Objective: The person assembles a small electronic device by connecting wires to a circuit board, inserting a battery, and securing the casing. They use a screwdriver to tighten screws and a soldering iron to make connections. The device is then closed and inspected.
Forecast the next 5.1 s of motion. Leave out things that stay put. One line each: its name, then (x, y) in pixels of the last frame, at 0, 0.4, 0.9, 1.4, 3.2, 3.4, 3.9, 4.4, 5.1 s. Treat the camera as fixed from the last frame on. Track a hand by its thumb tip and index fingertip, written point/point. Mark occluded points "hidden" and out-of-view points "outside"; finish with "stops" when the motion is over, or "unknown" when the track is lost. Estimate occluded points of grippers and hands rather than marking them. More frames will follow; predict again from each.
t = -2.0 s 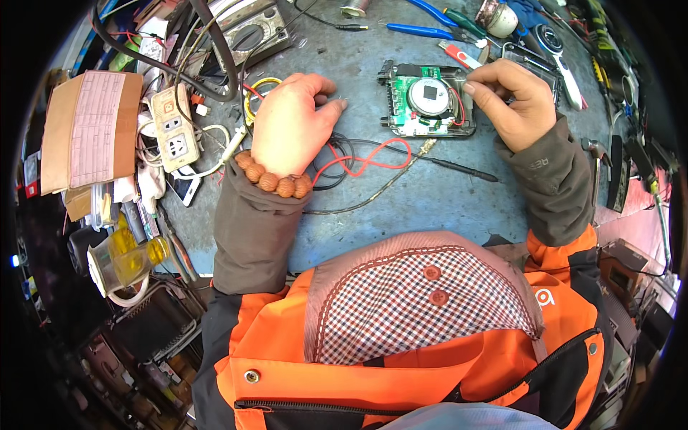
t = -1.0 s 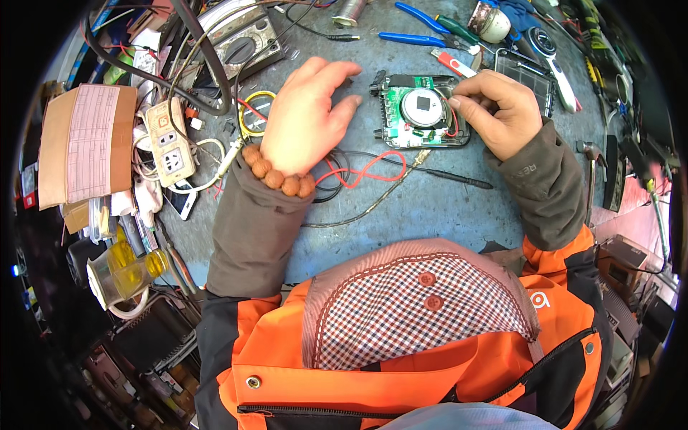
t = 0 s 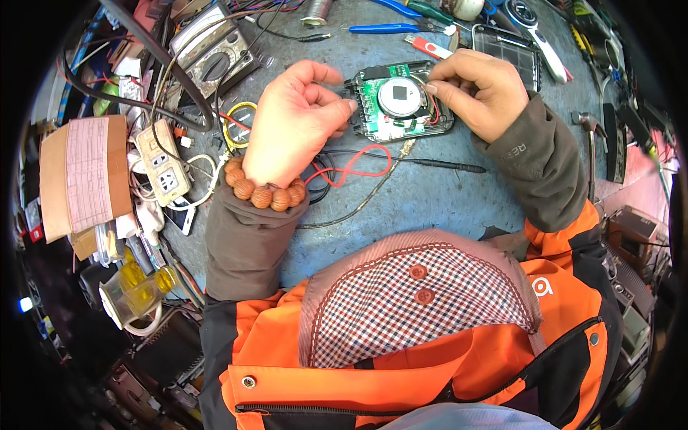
left hand: (353, 103)/(345, 87) (360, 104)/(349, 92) (360, 99)/(356, 89) (362, 99)/(358, 87) (349, 100)/(350, 80) (351, 96)/(349, 83) (354, 109)/(348, 97) (352, 102)/(347, 100) (356, 105)/(347, 109)

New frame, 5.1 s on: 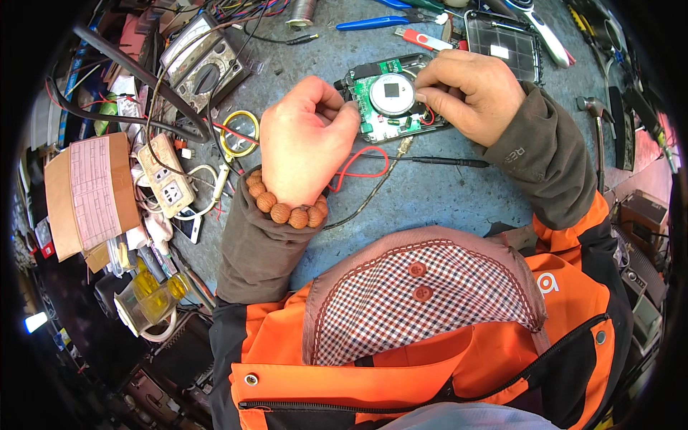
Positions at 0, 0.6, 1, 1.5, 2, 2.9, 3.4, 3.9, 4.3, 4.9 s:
left hand: (348, 106)/(340, 110) (348, 103)/(346, 103) (353, 102)/(346, 101) (353, 112)/(347, 104) (354, 111)/(347, 101) (352, 112)/(346, 115) (286, 87)/(284, 84) (287, 91)/(285, 81) (296, 88)/(292, 83) (295, 77)/(290, 79)
right hand: (424, 94)/(422, 85) (426, 94)/(423, 86) (426, 94)/(423, 86) (426, 96)/(423, 86) (424, 112)/(409, 92) unknown

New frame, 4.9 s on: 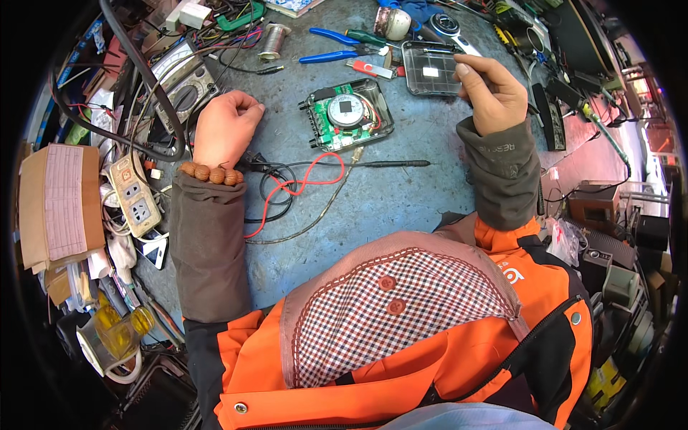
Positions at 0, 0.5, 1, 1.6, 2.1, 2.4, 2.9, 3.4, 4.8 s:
green-handled screwdriver: (377, 41) (377, 41) (359, 17) (353, 20) (344, 25) (336, 29) (343, 33) (339, 33) (364, 41)
left hand: (259, 108)/(254, 111) (261, 106)/(255, 110) (272, 103)/(270, 102) (340, 119)/(339, 113) (292, 82)/(287, 80) (295, 80)/(298, 53) (297, 80)/(310, 53) (299, 82)/(310, 54) (347, 78)/(346, 70)
right hand: (457, 68)/(452, 56) (389, 44)/(382, 30) (361, 21)/(359, 5) outside outside outside outside outside (347, 35)/outside

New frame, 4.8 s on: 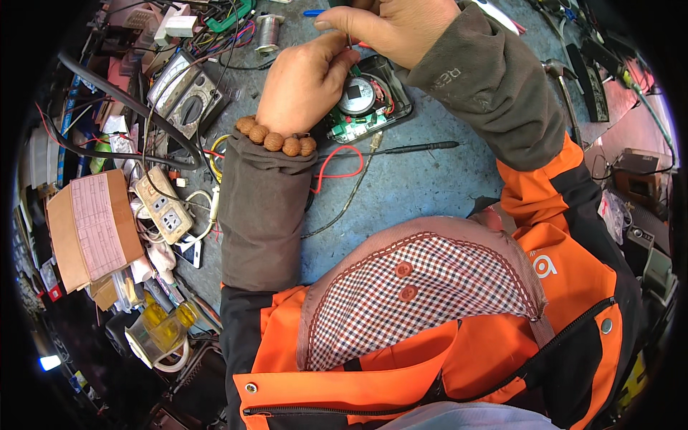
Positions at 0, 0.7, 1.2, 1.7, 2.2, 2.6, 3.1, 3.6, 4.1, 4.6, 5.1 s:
green-handled screwdriver: (346, 21) (340, 21) (344, 21) (345, 17) (353, 13) (358, 14) (344, 19) (351, 14) (339, 19) (351, 21) (360, 13)
left hand: (353, 58)/(352, 49) (353, 75)/(344, 49) (346, 103)/(339, 71) (347, 104)/(340, 79) (347, 103)/(339, 80) (347, 103)/(340, 80) (348, 102)/(341, 80) (348, 102)/(340, 80) (347, 103)/(340, 80) (357, 98)/(356, 77) (363, 93)/(358, 84)
right hand: (335, 15)/outside (338, 21)/outside (336, 15)/outside (345, 12)/outside (342, 17)/outside (353, 12)/outside (333, 27)/outside (353, 15)/outside (343, 21)/outside (348, 25)/outside (352, 18)/outside

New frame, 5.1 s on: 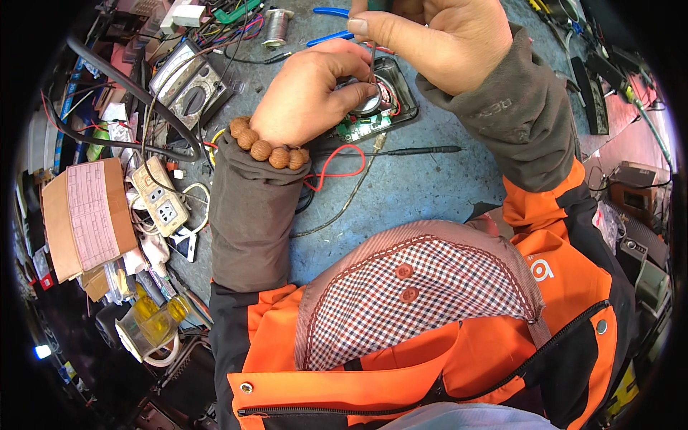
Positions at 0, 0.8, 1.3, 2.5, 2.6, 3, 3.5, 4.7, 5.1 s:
green-handled screwdriver: (377, 13) (378, 19) (377, 13) (374, 11) (374, 11) (376, 14) (373, 16) (467, 72) (451, 71)
left hand: (369, 93)/(365, 84) (355, 64)/(352, 51) (350, 55)/(344, 46) (343, 49)/(342, 41) (342, 49)/(341, 42) (340, 57)/(337, 52) (345, 68)/(338, 63) (358, 114)/(374, 68) (359, 115)/(374, 71)
right hand: (369, 18)/outside outside unknown

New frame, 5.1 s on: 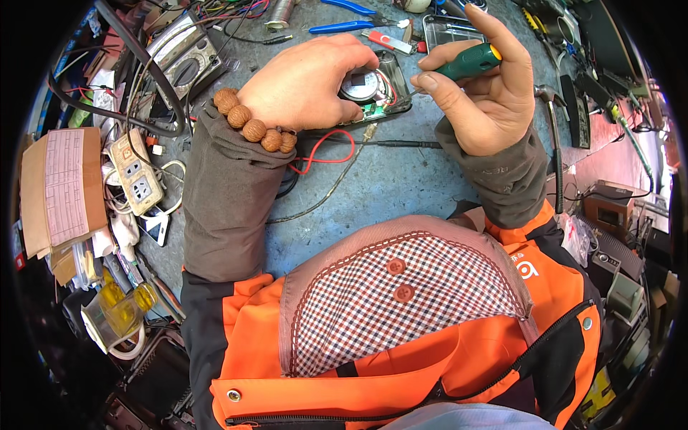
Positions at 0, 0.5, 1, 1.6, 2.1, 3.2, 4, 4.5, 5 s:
green-handled screwdriver: (453, 70) (428, 77) (428, 71) (410, 86) (419, 70) (418, 68) (412, 76) (527, 103) (501, 81)
right hand: (425, 85)/(469, 12) (409, 102)/(430, 15) (416, 94)/(430, 15) (411, 106)/(380, 53) (399, 93)/(407, 18) (385, 56)/outside (399, 93)/(399, 16) (511, 93)/(544, 81) (433, 108)/(436, 85)

